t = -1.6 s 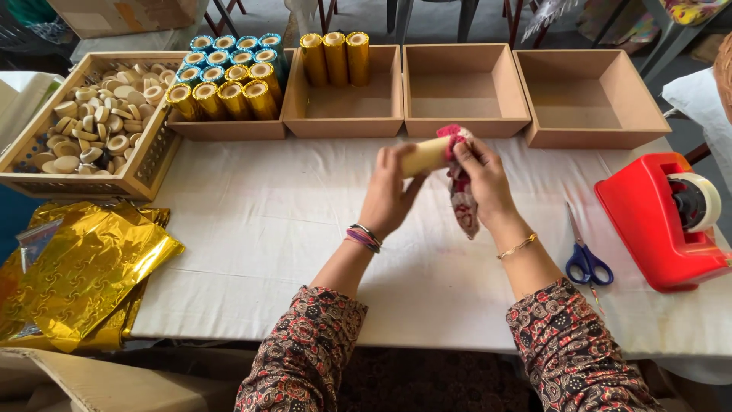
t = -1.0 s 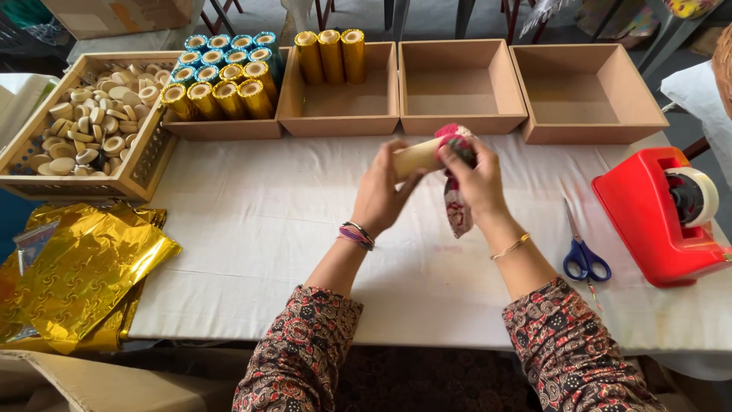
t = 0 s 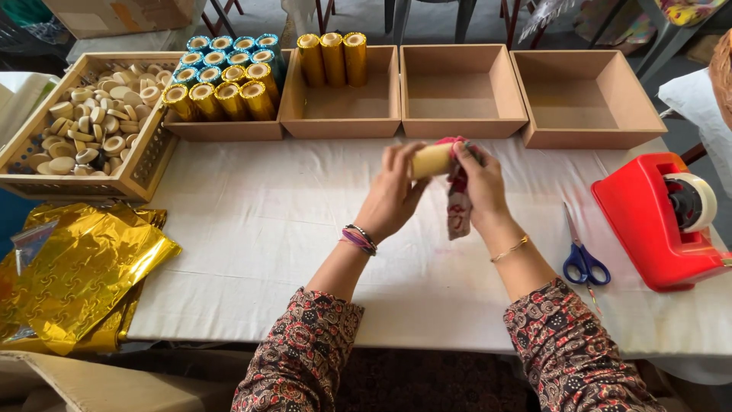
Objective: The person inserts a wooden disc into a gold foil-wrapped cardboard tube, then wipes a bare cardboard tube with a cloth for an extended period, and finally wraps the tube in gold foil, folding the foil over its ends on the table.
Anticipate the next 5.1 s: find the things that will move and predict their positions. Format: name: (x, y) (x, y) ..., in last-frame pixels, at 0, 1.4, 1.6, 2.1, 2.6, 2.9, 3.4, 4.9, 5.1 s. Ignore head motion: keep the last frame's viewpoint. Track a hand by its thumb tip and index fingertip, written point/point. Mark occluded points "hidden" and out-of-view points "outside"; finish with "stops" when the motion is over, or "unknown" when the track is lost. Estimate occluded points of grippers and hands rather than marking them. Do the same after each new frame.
bare cardboard tube: (430, 160) (412, 173) (428, 172) (436, 182) (419, 171) (390, 180) (387, 168) (392, 138) (398, 138)
red patterned cloth: (459, 185) (444, 158) (461, 170) (460, 165) (437, 146) (413, 212) (404, 177) (463, 171) (462, 172)
left hand: (422, 173)/(411, 141) (392, 154)/(405, 181) (432, 174)/(422, 162) (451, 208)/(444, 159) (437, 178)/(416, 141) (407, 177)/(373, 164) (372, 152)/(377, 158) (418, 133)/(379, 111) (424, 135)/(391, 114)
right hand: (455, 146)/(449, 150) (418, 189)/(437, 173) (444, 158)/(447, 161) (442, 179)/(455, 172) (444, 171)/(432, 151) (420, 186)/(401, 180) (391, 211)/(394, 173) (478, 140)/(458, 142) (477, 141)/(459, 143)

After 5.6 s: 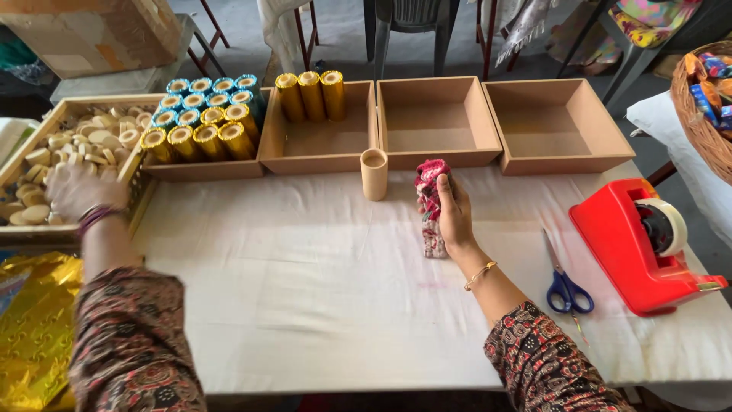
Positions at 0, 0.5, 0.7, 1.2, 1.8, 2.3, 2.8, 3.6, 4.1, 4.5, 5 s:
red patterned cloth: (431, 204) (425, 204) (426, 200) (429, 203) (429, 203) (429, 203) (425, 204) (377, 190) (400, 185) (407, 182) (410, 187)
left hand: (110, 176)/(71, 164) (103, 188)/(80, 189) (97, 191)/(77, 198) (90, 192)/(54, 200) (128, 218)/(94, 208) (115, 194)/(91, 207) (59, 195)/(53, 199) (358, 188)/(370, 183) (382, 190)/(391, 187) (394, 192)/(399, 186) (390, 194)/(400, 189)
right hand: (442, 175)/(425, 178) (434, 177)/(418, 173) (435, 176)/(419, 177) (437, 177)/(420, 176) (435, 179)/(420, 171) (434, 180)/(419, 181) (420, 190)/(416, 191) (381, 221)/(376, 202) (387, 214)/(390, 196) (395, 213)/(399, 193) (395, 212)/(400, 192)

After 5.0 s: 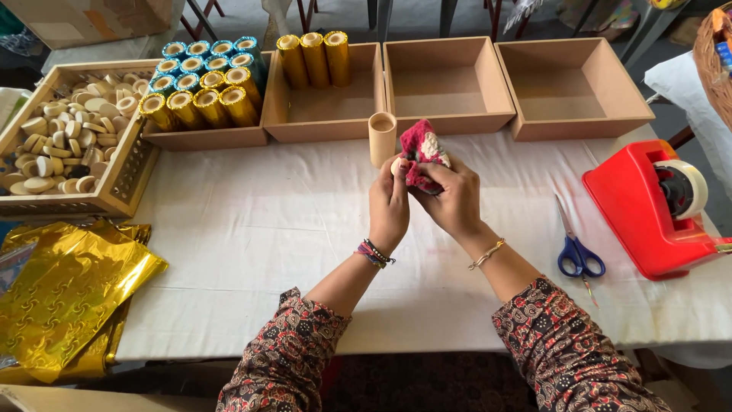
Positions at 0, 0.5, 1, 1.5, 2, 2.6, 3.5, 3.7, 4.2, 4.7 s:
red patterned cloth: (423, 154) (419, 150) (411, 165) (398, 164) (408, 155) (419, 162) (411, 155) (410, 155) (407, 162) (411, 150)
small wooden disc: (398, 167) (400, 167) (377, 169) hidden hidden hidden hidden hidden hidden hidden
left hand: (401, 163)/(410, 158) (403, 164)/(412, 158) (393, 156)/(390, 156) (377, 158)/(386, 140) (376, 163)/(397, 144) (217, 131)/(207, 102) (121, 152)/(106, 153) (90, 145)/(57, 124) (105, 160)/(100, 151) (295, 131)/(287, 127)
right hand: (407, 182)/(412, 160) (408, 185)/(410, 158) (398, 195)/(401, 170) (401, 191)/(392, 170) (400, 177)/(398, 155) (409, 175)/(406, 163) (403, 176)/(398, 163) (403, 174)/(401, 163) (401, 183)/(395, 171) (401, 176)/(398, 163)

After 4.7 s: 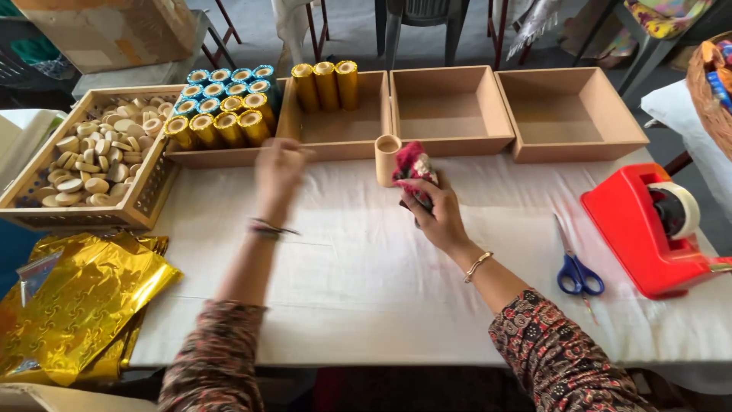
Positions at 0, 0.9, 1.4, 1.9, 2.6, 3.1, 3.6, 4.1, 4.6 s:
red patterned cloth: (413, 172) (421, 214) (416, 205) (404, 195) (420, 206) (414, 204) (413, 199) (402, 195) (427, 191)
left hand: (304, 153)/(296, 149) (406, 191)/(408, 157) (398, 181)/(399, 150) (385, 183)/(395, 159) (402, 185)/(409, 161) (396, 185)/(392, 163) (388, 180)/(408, 165) (379, 177)/(402, 168) (409, 189)/(409, 177)
right hand: (403, 196)/(400, 184) (411, 205)/(401, 196) (414, 206)/(405, 197) (406, 217)/(403, 205) (411, 209)/(402, 205) (407, 213)/(402, 209) (406, 213)/(401, 206) (399, 218)/(396, 211) (418, 194)/(416, 188)

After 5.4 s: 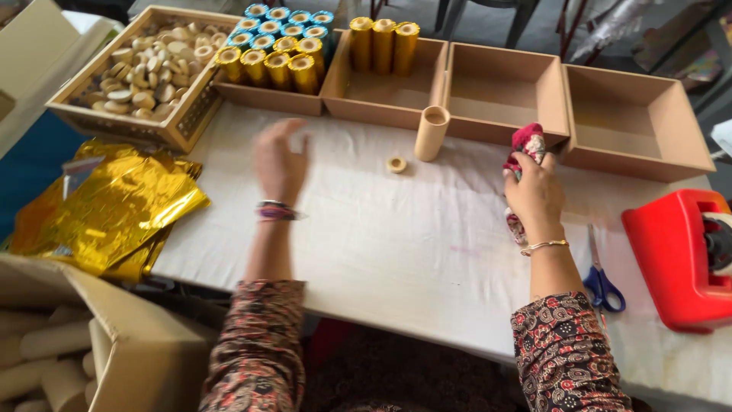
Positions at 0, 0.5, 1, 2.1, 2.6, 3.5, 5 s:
red patterned cloth: (524, 166) (512, 166) (515, 167) (556, 175) stops
gold foil sheet with silver back: (126, 206) (122, 204) (128, 198) (354, 178) (452, 193) (468, 204) (429, 236)
left hand: (303, 134)/(296, 125) (167, 185)/(152, 186) (156, 179)/(152, 183) (350, 167)/(355, 160) (416, 165)/(419, 154) (394, 179)/(399, 166) (428, 212)/(415, 176)
right hand: (505, 172)/(514, 155) (495, 174)/(502, 158) (500, 172)/(506, 158) (474, 197)/(503, 119) (474, 189)/(481, 150) (493, 186)/(501, 163) (453, 234)/(453, 191)

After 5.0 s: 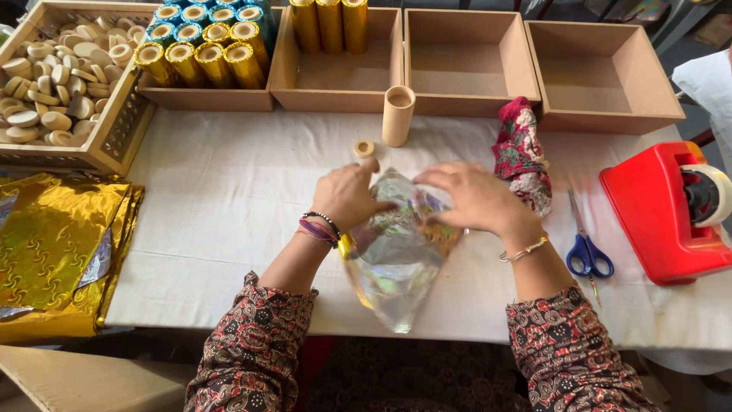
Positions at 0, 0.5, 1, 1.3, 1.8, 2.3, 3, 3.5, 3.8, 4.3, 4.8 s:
bare cardboard tube: (397, 116) (397, 116) (397, 116) (394, 123) (429, 151) (403, 214) (399, 215) (402, 207) (400, 208) (401, 204) (411, 201)
gold foil sheet with silver back: (398, 246) (401, 218) (407, 216) (417, 219) (413, 204) (413, 204) (413, 204) (413, 204) (408, 194) (413, 184) (416, 181)
left hand: (394, 207)/(374, 169) (362, 190)/(367, 170) (396, 233)/(406, 182) (416, 234)/(413, 176) (411, 228)/(403, 173) (378, 204)/(382, 172) (383, 178)/(390, 166) (387, 202)/(399, 196) (386, 212)/(393, 203) (386, 221)/(393, 209) (387, 202)/(398, 185)
right hand: (423, 227)/(416, 181) (434, 186)/(426, 155) (436, 161)/(435, 135) (395, 132)/(395, 89) (436, 169)/(452, 139) (418, 230)/(426, 201) (406, 238)/(423, 204) (406, 252)/(408, 247) (402, 254)/(405, 245) (412, 233)/(412, 227) (426, 228)/(416, 173)

